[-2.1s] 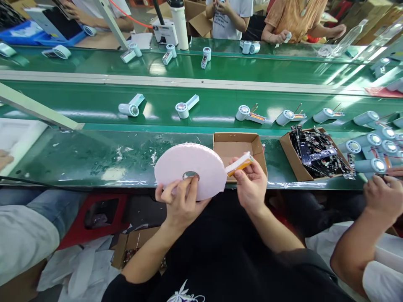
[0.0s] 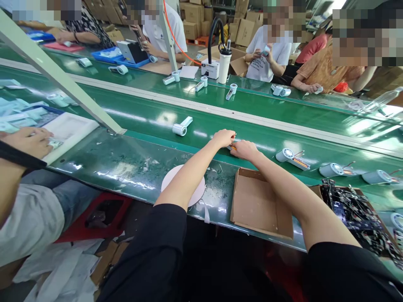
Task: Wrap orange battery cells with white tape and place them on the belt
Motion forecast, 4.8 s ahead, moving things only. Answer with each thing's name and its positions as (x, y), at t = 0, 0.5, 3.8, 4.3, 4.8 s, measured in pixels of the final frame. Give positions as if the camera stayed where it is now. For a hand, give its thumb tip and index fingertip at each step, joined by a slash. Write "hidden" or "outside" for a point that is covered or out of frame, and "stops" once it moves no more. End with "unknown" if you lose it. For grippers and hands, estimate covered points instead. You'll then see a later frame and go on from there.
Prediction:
orange battery cell: (233, 146) (247, 146) hidden hidden hidden
left hand: (233, 141)/(232, 141) (200, 132)/(195, 126) outside outside (131, 269)/(132, 263)
right hand: (231, 151)/(231, 147) (250, 151)/(248, 147) (164, 269)/(166, 263) (147, 290)/(151, 285) (150, 267)/(154, 252)

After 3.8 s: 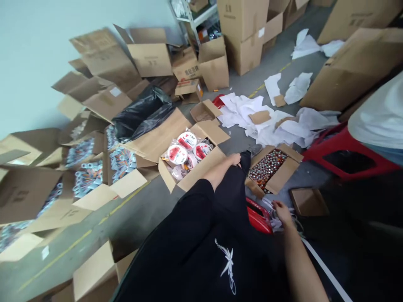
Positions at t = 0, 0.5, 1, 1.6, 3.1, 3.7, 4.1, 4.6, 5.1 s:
handful of orange battery cells: hidden hidden hidden hidden (272, 162) (274, 162) (309, 189) hidden hidden
left hand: (244, 164)/(243, 160) (241, 153)/(233, 157) (271, 162)/(273, 162) (269, 162)/(273, 162) (269, 162)/(269, 164) (271, 161)/(273, 162) (303, 184)/(308, 188) (272, 162)/(274, 161) (271, 153)/(274, 151)
right hand: (269, 195)/(270, 196) (259, 176)/(259, 177) (267, 176)/(274, 179) (271, 166)/(276, 159) (271, 165)/(269, 163) (275, 167)/(272, 163) (299, 188)/(300, 191) (284, 167)/(286, 165) (272, 158)/(277, 154)

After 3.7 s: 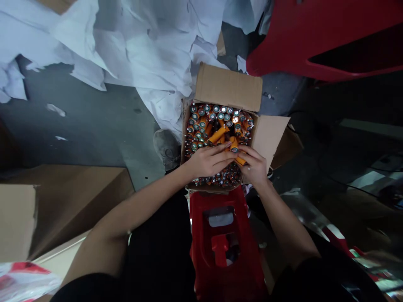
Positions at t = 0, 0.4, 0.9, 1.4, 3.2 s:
handful of orange battery cells: (235, 152) (307, 175) hidden hidden hidden
handful of orange battery cells: hidden hidden hidden (225, 117) (296, 152)
left hand: (229, 161)/(234, 159) (298, 173)/(307, 176) (229, 145)/(232, 138) (217, 122)/(221, 108) (287, 164)/(300, 160)
right hand: (240, 157)/(232, 154) (288, 173)/(288, 173) (257, 149)/(258, 138) (225, 126)/(231, 110) (288, 161)/(292, 155)

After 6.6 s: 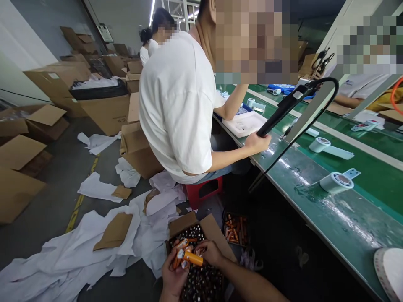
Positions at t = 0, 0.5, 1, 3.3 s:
handful of orange battery cells: (186, 254) (183, 248) (180, 250) (184, 243)
handful of orange battery cells: (200, 251) (205, 257) (210, 243) hidden
left hand: (179, 253)/(178, 240) (174, 242)/(177, 235) (172, 244)/(173, 240) (176, 238)/(177, 235)
right hand: (200, 256)/(196, 253) (201, 258)/(199, 252) (205, 240)/(205, 236) unknown

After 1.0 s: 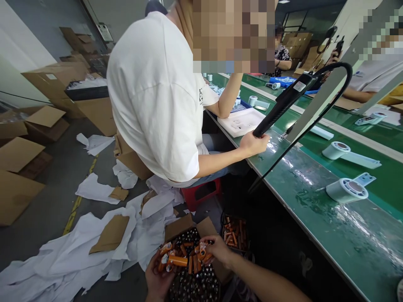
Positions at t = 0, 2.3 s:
handful of orange battery cells: (171, 258) (176, 250)
left hand: (163, 252)/(165, 248) (167, 245)/(169, 241)

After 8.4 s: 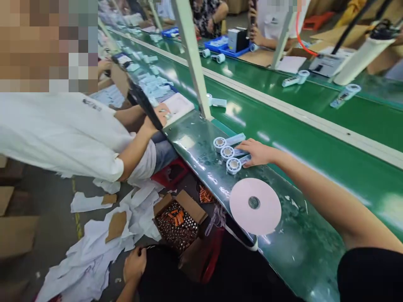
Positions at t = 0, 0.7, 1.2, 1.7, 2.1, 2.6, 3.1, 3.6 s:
light blue fan housing: (215, 102) (219, 106) (222, 127) (221, 131) (219, 135) (219, 135) hidden hidden
left hand: (144, 250)/(145, 250) (148, 256)/(155, 252) (141, 263)/(149, 259) (137, 265)/(143, 262) (126, 292)/(134, 288) outside (155, 246)/(157, 251) (185, 228)/(183, 215)
right hand: (243, 166)/(233, 150) (217, 110)/(222, 103) (227, 128)/(226, 126) unknown

